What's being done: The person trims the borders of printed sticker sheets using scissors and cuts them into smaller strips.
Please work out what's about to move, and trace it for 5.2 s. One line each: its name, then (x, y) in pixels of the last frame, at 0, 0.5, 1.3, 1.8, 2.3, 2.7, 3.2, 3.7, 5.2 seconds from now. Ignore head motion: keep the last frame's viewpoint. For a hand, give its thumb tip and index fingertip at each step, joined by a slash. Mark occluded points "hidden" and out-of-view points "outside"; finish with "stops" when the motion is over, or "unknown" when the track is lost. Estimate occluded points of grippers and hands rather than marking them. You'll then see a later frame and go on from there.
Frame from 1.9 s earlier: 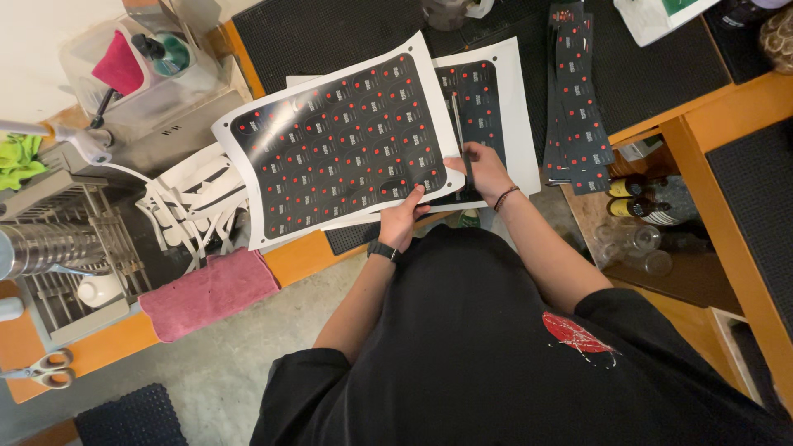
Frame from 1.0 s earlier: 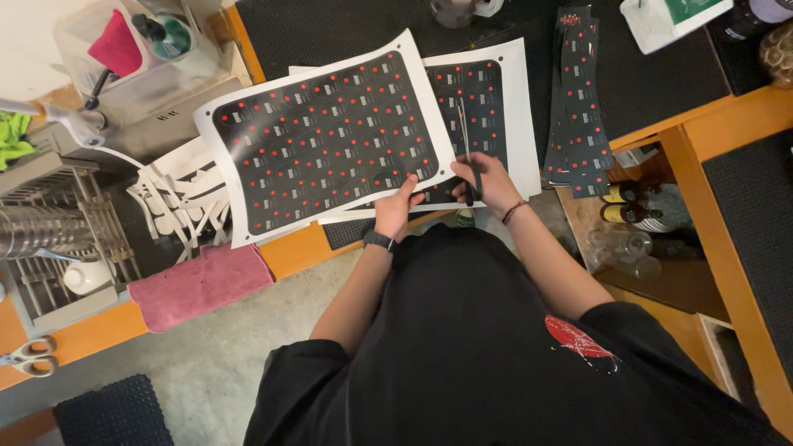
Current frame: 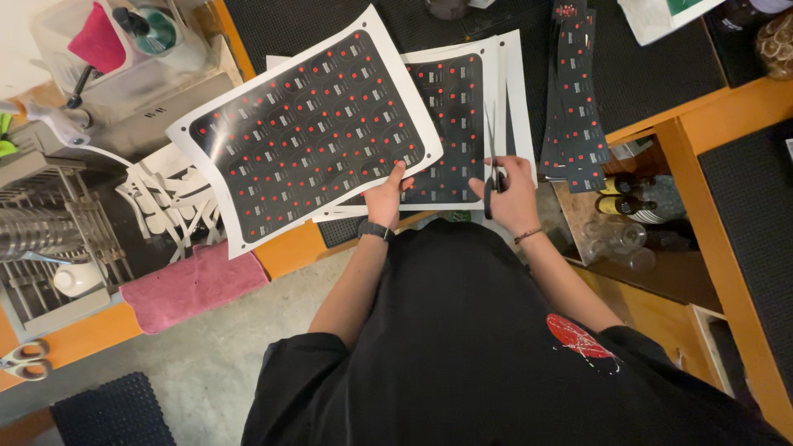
black-handled scissors: (493, 164) (505, 171) (441, 185) (493, 170) (506, 169) (453, 183) (437, 177) (451, 174) (466, 175)
stack of white-bordered sticker sheets: (451, 124) (456, 128) (458, 118) (454, 126) (457, 127) (468, 122) (466, 121) stops
right hand: (475, 183)/(490, 164) (485, 191)/(502, 178) (436, 203)/(440, 188) (476, 184)/(487, 169) (488, 191)/(501, 178) (444, 199)/(448, 178) (428, 204)/(430, 185) (440, 197)/(446, 179) (451, 200)/(462, 187)

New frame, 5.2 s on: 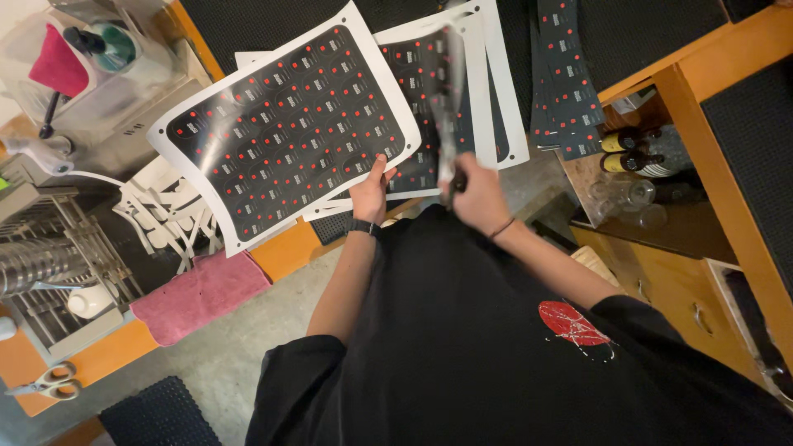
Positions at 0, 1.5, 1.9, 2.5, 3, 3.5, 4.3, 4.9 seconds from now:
black-handled scissors: (451, 159) (492, 153) (490, 159) (481, 163) (474, 169) (449, 164) (471, 163) (513, 146)
glossy black sticker sheet with red dots: (287, 129) (290, 127) (289, 128) (290, 128) (289, 129) (290, 128) (327, 127) (319, 125)
stack of white-bordered sticker sheets: (439, 105) (439, 106) (439, 106) (439, 105) (439, 105) (438, 98) (451, 92) (449, 101)
left hand: (381, 157)/(372, 147) (382, 156)/(375, 146) (382, 156)/(375, 146) (382, 156)/(374, 146) (381, 156)/(375, 146) (382, 156)/(375, 146) (413, 169)/(417, 162) (404, 167)/(410, 159)
right hand: (438, 187)/(448, 171) (477, 179)/(497, 161) (475, 182)/(495, 166) (468, 187)/(486, 170) (459, 180)/(473, 165) (445, 191)/(454, 168) (455, 187)/(458, 150) (486, 163)/(500, 154)

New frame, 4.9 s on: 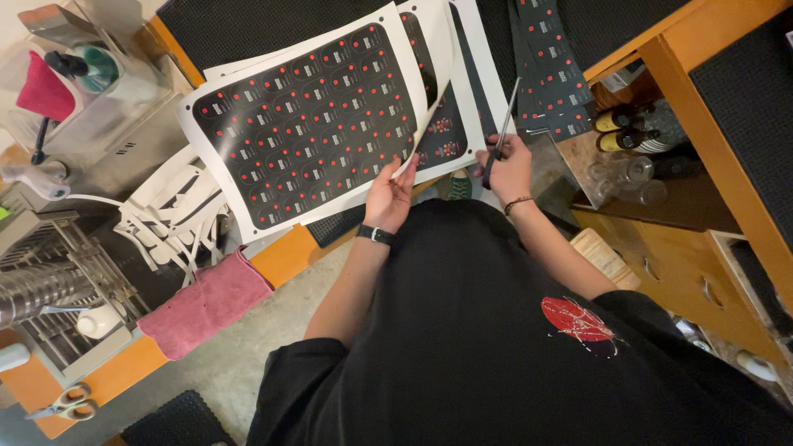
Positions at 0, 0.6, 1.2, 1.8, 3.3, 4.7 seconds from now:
black-handled scissors: (503, 134) (513, 125) (462, 136) (558, 107) (608, 70) (627, 70)
glossy black sticker sheet with red dots: (307, 124) (299, 123) (300, 125) (317, 124) (330, 118) (330, 118)
stack of white-bordered sticker sheets: (436, 93) (441, 93) (416, 79) (461, 88) (475, 69) (475, 69)
bunch of black sticker strips: (546, 62) (546, 62) (546, 62) (546, 62) (570, 27) (573, 23)
left hand: (396, 161)/(401, 154) (388, 160)/(390, 148) (389, 159)/(391, 147) (404, 168)/(411, 160) (550, 141)/(531, 107) (544, 123)/(551, 124)
right hand: (477, 153)/(490, 143) (481, 148)/(498, 138) (442, 160)/(455, 145) (523, 125)/(547, 116) (581, 86)/(591, 82) (604, 86)/(605, 84)

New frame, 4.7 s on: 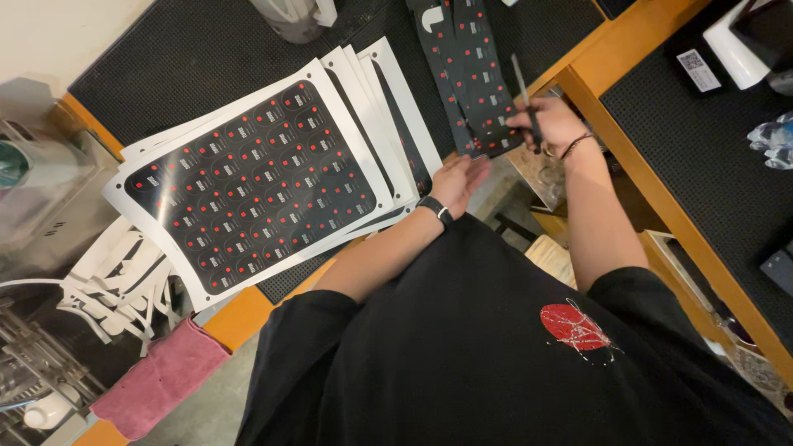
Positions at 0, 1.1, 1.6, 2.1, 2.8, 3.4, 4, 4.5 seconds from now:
black-handled scissors: (528, 105) (548, 94) (533, 108) (547, 96) (550, 98) (519, 110) (519, 94) (515, 88)
left hand: (468, 156)/(475, 156) (471, 164)/(476, 169) (494, 156)/(499, 157) (488, 161)/(492, 168) (444, 120)/(453, 127) (457, 145)/(456, 139) (462, 137)/(458, 120) (463, 133)/(461, 115)
right hand: (511, 121)/(512, 118) (529, 106)/(535, 107) (513, 125)/(517, 130) (530, 103)/(536, 104) (535, 99)/(537, 105) (497, 121)/(499, 119) (499, 98)/(502, 103) (497, 91)/(501, 95)

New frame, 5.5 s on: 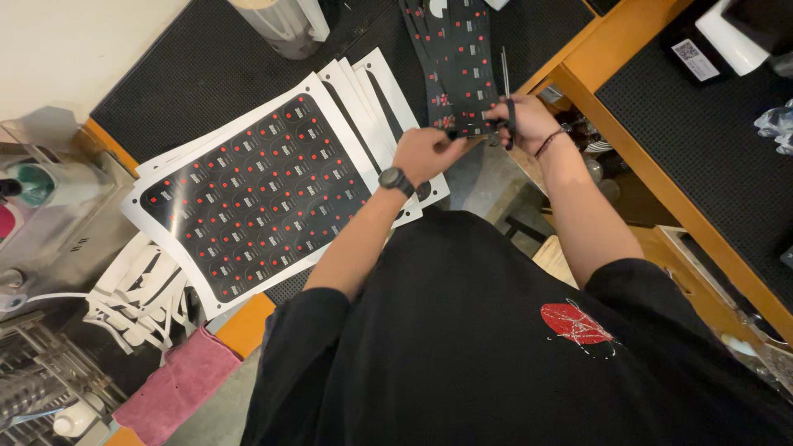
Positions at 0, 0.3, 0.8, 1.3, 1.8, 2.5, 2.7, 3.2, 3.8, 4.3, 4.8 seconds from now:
black-handled scissors: (508, 100) (507, 111) (517, 105) (497, 110) (473, 127) (374, 189) (386, 208) (370, 238) (359, 218) (355, 205) (354, 194)
glossy black sticker sheet with red dots: (258, 197) (258, 197) (258, 197) (258, 197) (258, 197) (209, 237) (200, 239) (206, 232) (201, 228) (204, 228) (209, 231)
left hand: (463, 143)/(446, 149) (449, 127)/(454, 136) (447, 128)/(447, 131) (445, 132)/(434, 127) (345, 229)/(357, 234) (328, 218)/(330, 216) (324, 212)/(319, 208) (327, 201)/(318, 196) (325, 199)/(320, 194) (333, 202)/(328, 198) (343, 209)/(339, 204)
right hand: (488, 112)/(490, 110) (490, 126)/(493, 118) (494, 115)/(498, 113) (475, 128)/(483, 119) (449, 155)/(457, 138) (360, 207)/(365, 199) (375, 222)/(377, 217) (367, 265)/(373, 256) (349, 240)/(363, 239) (344, 223)/(355, 226) (344, 202)/(354, 213)

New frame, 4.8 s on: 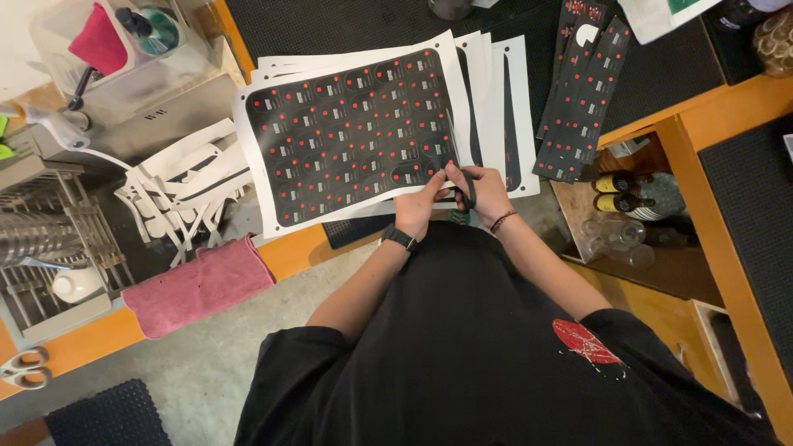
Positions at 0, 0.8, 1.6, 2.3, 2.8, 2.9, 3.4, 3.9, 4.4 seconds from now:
black-handled scissors: (458, 164) (454, 134) (450, 118) (443, 111) (460, 141) (466, 160) (454, 206) (443, 192) (439, 192)
glossy black sticker sheet with red dots: (352, 136) (351, 139) (347, 144) (331, 147) (329, 149) (332, 147) (330, 147) (340, 150) (338, 146)
left hand: (441, 174)/(437, 168) (437, 185)/(434, 177) (439, 195)/(435, 188) (431, 182)/(425, 186) (396, 178)/(396, 177) (399, 174)/(399, 171) (405, 164)/(400, 161) (407, 169)/(403, 166) (408, 172)/(405, 170)
right hand: (449, 166)/(447, 182) (442, 135)/(438, 150) (438, 112)/(440, 130) (429, 126)/(434, 122) (445, 162)/(451, 150) (452, 179)/(457, 171) (445, 223)/(449, 226) (432, 208)/(437, 210) (427, 206)/(436, 211)

